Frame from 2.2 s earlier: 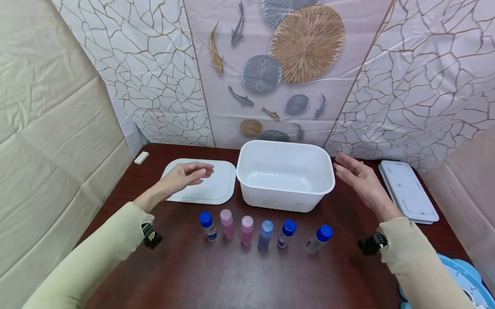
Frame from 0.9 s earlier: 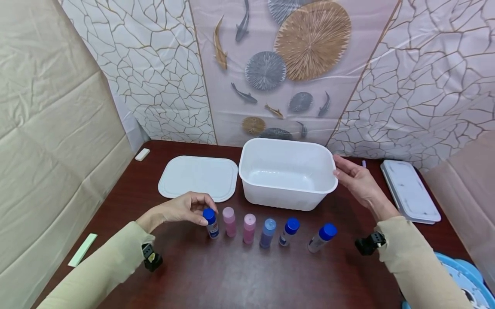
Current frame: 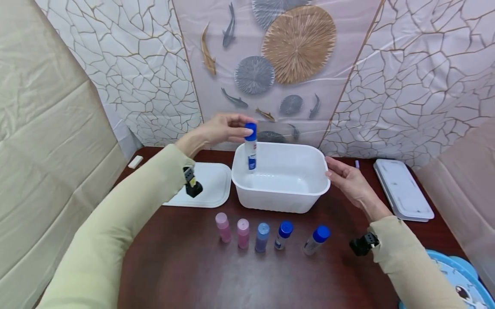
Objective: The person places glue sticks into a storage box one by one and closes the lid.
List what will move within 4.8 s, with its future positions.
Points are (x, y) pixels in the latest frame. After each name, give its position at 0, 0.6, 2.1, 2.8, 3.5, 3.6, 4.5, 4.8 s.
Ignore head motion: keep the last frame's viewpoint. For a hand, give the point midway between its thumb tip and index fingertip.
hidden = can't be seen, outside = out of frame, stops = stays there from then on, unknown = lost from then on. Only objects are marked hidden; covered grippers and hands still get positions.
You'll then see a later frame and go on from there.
clear glue stick with blue cap: (251, 147) (292, 157) (301, 172) stops
pink glue stick: (224, 227) (224, 227) (224, 227) (224, 227) (224, 227) (223, 228) (220, 188) (249, 155)
left hand: (258, 129) (300, 144) (311, 162) (282, 157) (230, 213) (230, 217) (231, 173) (258, 139)

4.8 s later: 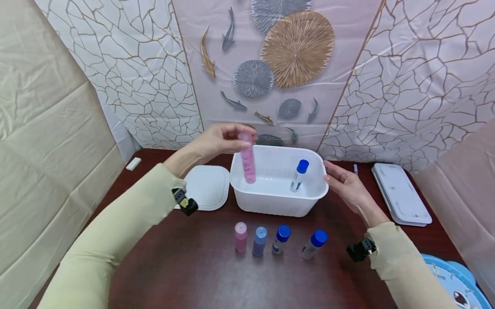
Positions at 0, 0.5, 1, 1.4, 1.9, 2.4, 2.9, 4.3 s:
pink glue stick: (247, 158) (290, 175) (310, 188) (310, 188) (306, 188) stops
pink glue stick: (241, 237) (241, 237) (241, 237) (241, 237) (241, 237) (241, 237) (241, 237) (237, 218)
left hand: (257, 142) (302, 163) (309, 176) (311, 184) (308, 183) (293, 177) (252, 217) (248, 206)

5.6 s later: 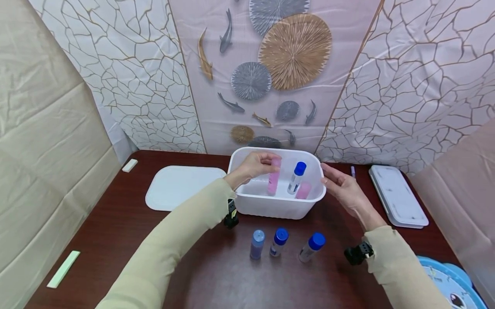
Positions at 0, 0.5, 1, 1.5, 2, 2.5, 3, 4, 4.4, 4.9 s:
translucent light blue glue stick: (257, 244) (257, 244) (257, 244) (257, 244) (257, 244) (257, 244) (257, 244) (255, 214) (263, 170) (274, 175)
left hand: (284, 164) (286, 166) (287, 166) (285, 158) (272, 193) (266, 229) (267, 239) (266, 201) (271, 154) (283, 164)

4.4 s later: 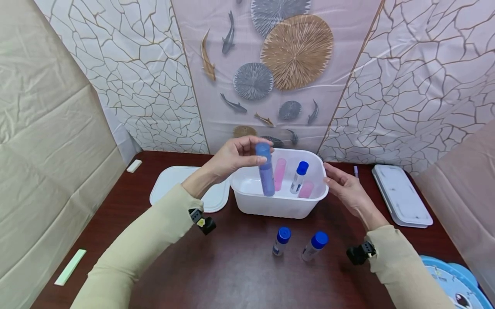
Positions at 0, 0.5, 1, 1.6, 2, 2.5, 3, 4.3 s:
translucent light blue glue stick: (265, 169) (276, 175) (281, 182) stops
left hand: (273, 154) (285, 164) (291, 177) (290, 183) (290, 181) (290, 170) (294, 209) (293, 239)

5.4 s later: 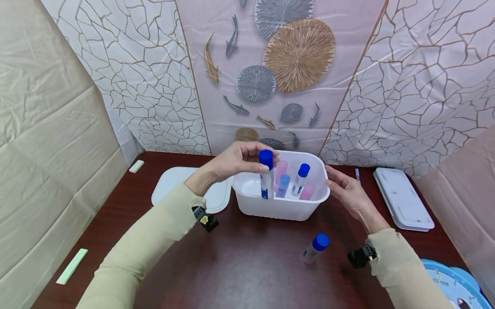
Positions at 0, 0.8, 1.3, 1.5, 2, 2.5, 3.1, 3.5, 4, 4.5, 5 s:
left hand: (276, 163) (270, 163) (273, 163) (272, 165) (271, 169) (271, 169) (271, 160) (301, 192) (325, 233) (329, 244) (331, 238)

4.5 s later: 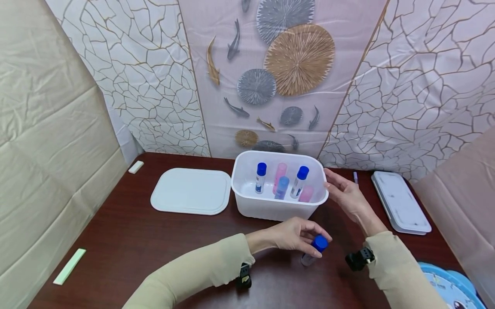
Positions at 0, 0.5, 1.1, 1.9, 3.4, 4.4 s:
large clear glue stick with blue cap: (315, 251) (314, 248) (280, 172) (260, 181) (260, 188) (257, 188)
left hand: (328, 245) (329, 239) (291, 156) (269, 175) (268, 189) (213, 157)

